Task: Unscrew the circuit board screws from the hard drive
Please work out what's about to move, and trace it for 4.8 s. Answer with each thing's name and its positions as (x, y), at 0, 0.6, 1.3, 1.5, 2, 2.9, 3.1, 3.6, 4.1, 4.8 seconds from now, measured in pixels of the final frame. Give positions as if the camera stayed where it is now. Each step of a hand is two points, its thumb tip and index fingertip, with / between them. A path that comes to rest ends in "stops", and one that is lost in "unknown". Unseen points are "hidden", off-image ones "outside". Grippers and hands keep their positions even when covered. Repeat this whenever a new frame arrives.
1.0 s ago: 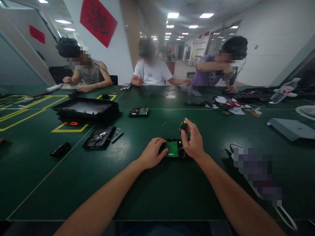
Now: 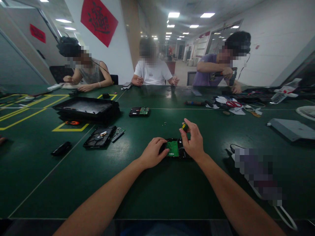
left hand: (168, 150)/(169, 142) (168, 150)/(169, 142) (172, 159)/(172, 141) stops

